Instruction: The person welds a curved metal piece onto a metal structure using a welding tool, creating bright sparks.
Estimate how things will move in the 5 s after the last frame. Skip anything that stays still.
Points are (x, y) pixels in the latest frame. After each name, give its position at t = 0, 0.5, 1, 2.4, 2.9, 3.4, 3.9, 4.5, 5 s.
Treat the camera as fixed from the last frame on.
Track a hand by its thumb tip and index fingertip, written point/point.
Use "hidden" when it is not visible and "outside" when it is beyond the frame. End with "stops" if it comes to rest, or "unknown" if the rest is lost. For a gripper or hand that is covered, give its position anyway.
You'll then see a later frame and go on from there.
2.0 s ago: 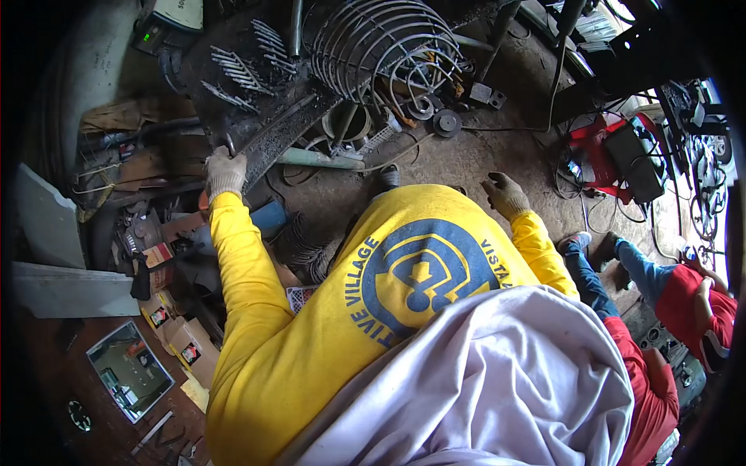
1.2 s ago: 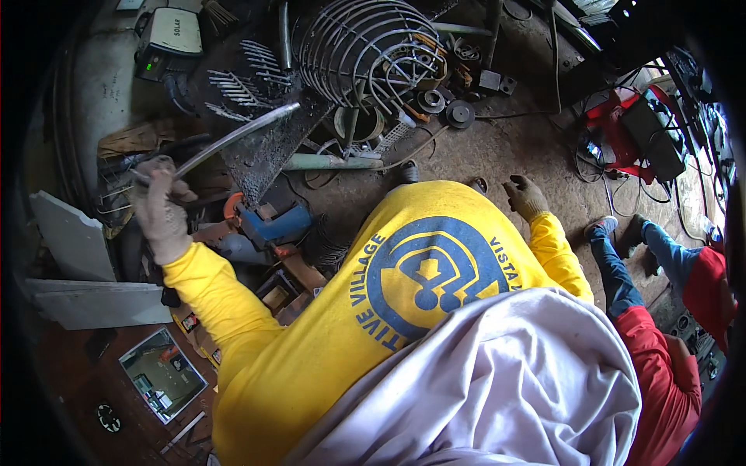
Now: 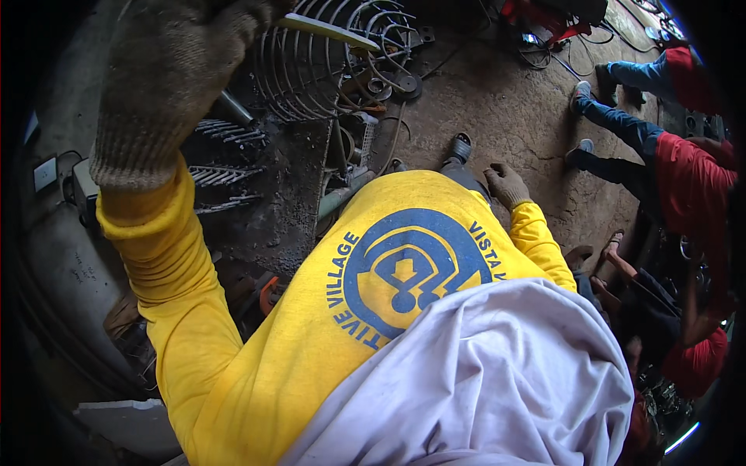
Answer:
curved metal bar with pointed crosspiece: (297, 22) (323, 32) (324, 25) (325, 25) (325, 29) (306, 21) (308, 23) (258, 63) (267, 73)
left hand: (246, 7)/outside (278, 13)/outside outside (310, 3)/outside (310, 6)/outside outside outside (196, 59)/(193, 33) (212, 76)/(204, 44)
right hand: (487, 169)/(493, 166) (486, 160)/(491, 157) (478, 151)/(484, 144) (477, 149)/(483, 142) (473, 152)/(479, 146) (476, 147)/(483, 141) (469, 149)/(476, 140) (466, 154)/(474, 148) (469, 156)/(476, 150)

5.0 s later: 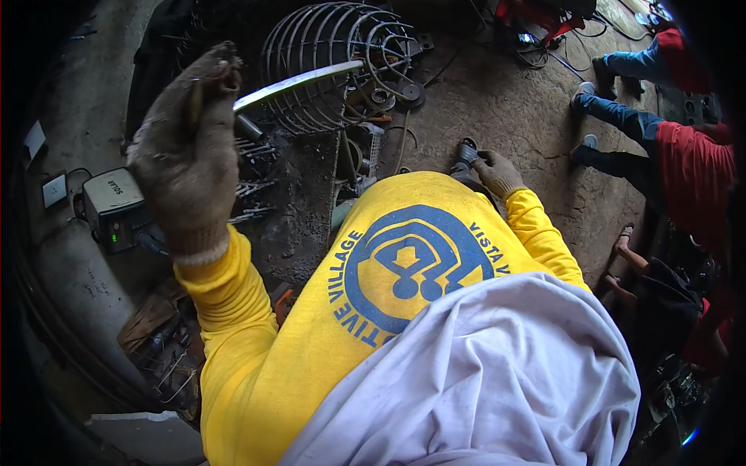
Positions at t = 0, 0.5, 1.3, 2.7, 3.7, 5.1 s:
curved metal bar with pointed crosspiece: (277, 87) (274, 80) (287, 56) (522, 70) (441, 41) (456, 44)
left hand: (225, 92)/(215, 61) (207, 84)/(202, 68) (241, 29)/(230, 29) (574, 179)/(591, 146) (393, 112)/(326, 102) (268, 65)/(256, 72)
right hand: (475, 159)/(482, 153) (481, 159)/(488, 152) (481, 160)/(487, 153) (592, 121)/(551, 82) (493, 6)/outside outside

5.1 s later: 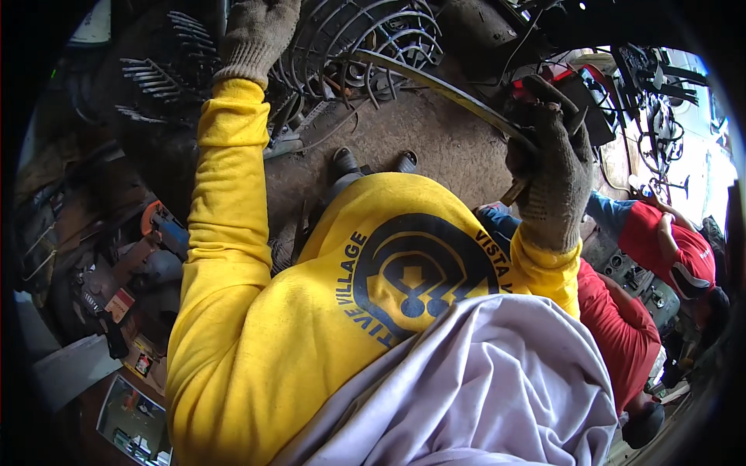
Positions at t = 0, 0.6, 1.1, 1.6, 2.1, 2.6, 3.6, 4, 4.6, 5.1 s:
curved metal bar with pointed crosspiece: (466, 100) (463, 101) (465, 105) (473, 107) (544, 103) (501, 136) (428, 180) (376, 183) (297, 148) (293, 115)
left hand: outside outside outside (237, 1)/outside (340, 96)/(281, 81) (357, 89)/(280, 75) (452, 231)/(455, 191) (382, 246)/(372, 220) (257, 196)/(255, 181) (239, 152)/(238, 138)
right hand: (553, 104)/(535, 82) (551, 106)/(538, 82) (543, 101)/(531, 76) (523, 88)/(516, 60) (602, 109)/(594, 83) (553, 137)/(543, 109) (457, 268)/(446, 224) (419, 266)/(398, 239) (454, 178)/(457, 137) (447, 167)/(447, 130)

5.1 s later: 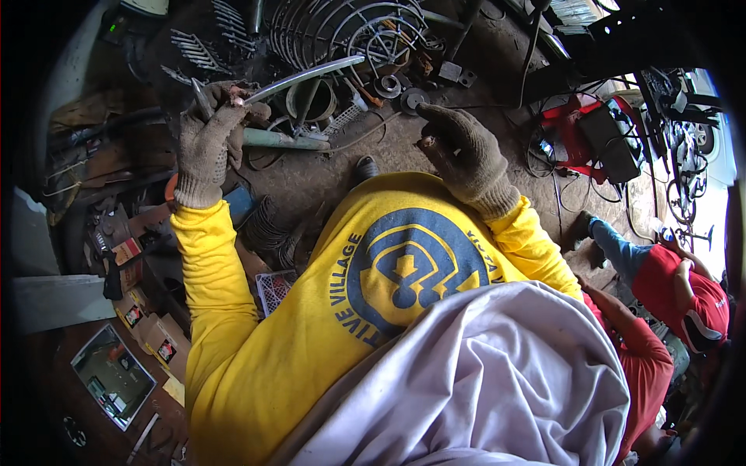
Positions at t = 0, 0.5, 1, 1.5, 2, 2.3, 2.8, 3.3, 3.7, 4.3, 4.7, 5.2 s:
curved metal bar with pointed crosspiece: (286, 83) (304, 96) (304, 91) (306, 90) (305, 90) (300, 91) (292, 92) (301, 90) (307, 89) (306, 94) (325, 84) (306, 75)
left hand: (236, 104)/(240, 95) (256, 119)/(260, 111) (260, 97)/(265, 98) (264, 97)/(268, 96) (263, 97)/(266, 95) (256, 98)/(259, 96) (249, 97)/(250, 95) (253, 97)/(256, 93) (259, 97)/(263, 95) (265, 102)/(268, 99) (300, 97)/(301, 97) (269, 73)/(269, 70)
right hand: (424, 145)/(423, 109) (413, 140)/(410, 110) (410, 140)/(407, 110) (408, 134)/(400, 107) (401, 139)/(398, 112) (409, 140)/(407, 113) (435, 147)/(432, 126) (438, 145)/(432, 124) (427, 136)/(426, 116) (416, 136)/(415, 116) (440, 138)/(440, 119) (434, 130)/(430, 112)

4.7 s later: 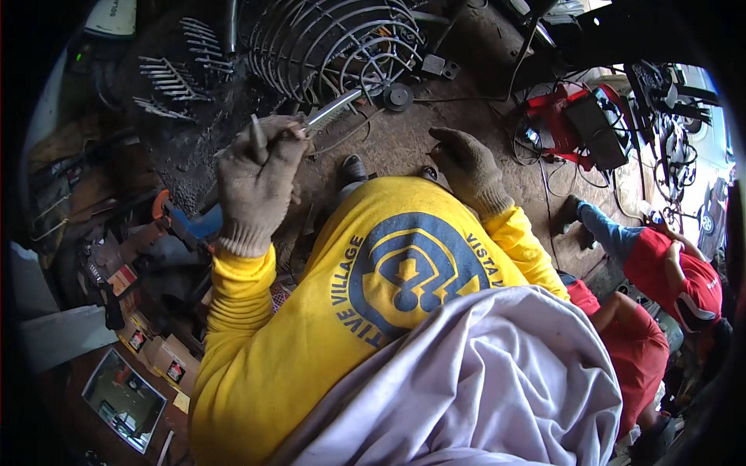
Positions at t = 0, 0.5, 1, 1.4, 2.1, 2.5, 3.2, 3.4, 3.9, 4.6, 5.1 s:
curved metal bar with pointed crosspiece: (317, 116) (296, 109) (284, 106) (282, 107) (287, 106) (290, 102) (289, 106) (288, 109) (289, 106) (281, 104) (274, 108)
left hand: (292, 134)/(293, 132) (256, 113)/(255, 105) (246, 100)/(245, 91) (252, 102)/(253, 94) (259, 104)/(258, 95) (251, 97)/(251, 88) (246, 100)/(244, 90) (243, 112)/(238, 95) (247, 111)/(240, 91) (221, 105)/(222, 96) (209, 111)/(216, 93)
right hand: (435, 155)/(434, 134) (428, 146)/(423, 126) (424, 142)/(423, 123) (470, 99)/(470, 82) (518, 42)/(519, 40) (500, 79)/(502, 71) (489, 99)/(491, 91) (483, 100)/(484, 93) (470, 106)/(471, 99) (447, 131)/(447, 124) (447, 137)/(446, 132)

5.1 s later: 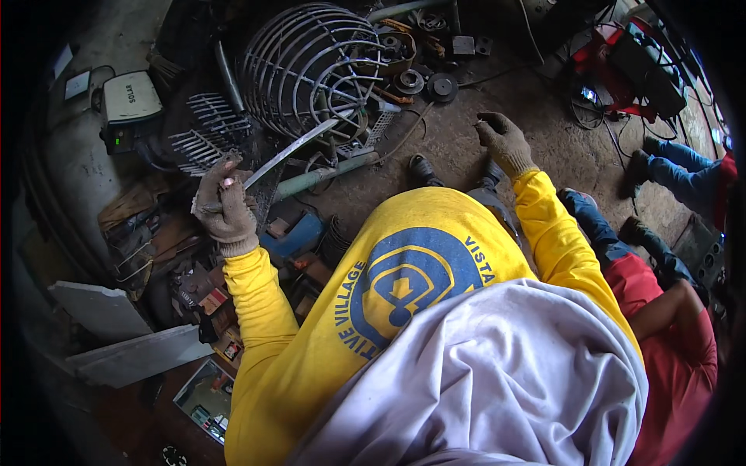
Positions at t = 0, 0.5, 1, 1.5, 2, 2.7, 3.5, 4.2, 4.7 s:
black welding electrode holder with cable: outside outside outside outside outside outside hidden (99, 310) (128, 193)
left hand: (226, 178)/(229, 160) (227, 181)/(231, 159) (229, 179)/(233, 161) (230, 180)/(232, 162) (230, 180)/(231, 162) (243, 175)/(242, 159) (251, 170)/(244, 152) (261, 164)/(255, 148) (265, 168)/(249, 153)
right hand: (478, 124)/(479, 117) (471, 119)/(471, 112) (473, 127)/(474, 121) (472, 124)/(474, 119) (473, 122)/(475, 117) outside outside (338, 65)/(325, 12) (435, 80)/(459, 3)

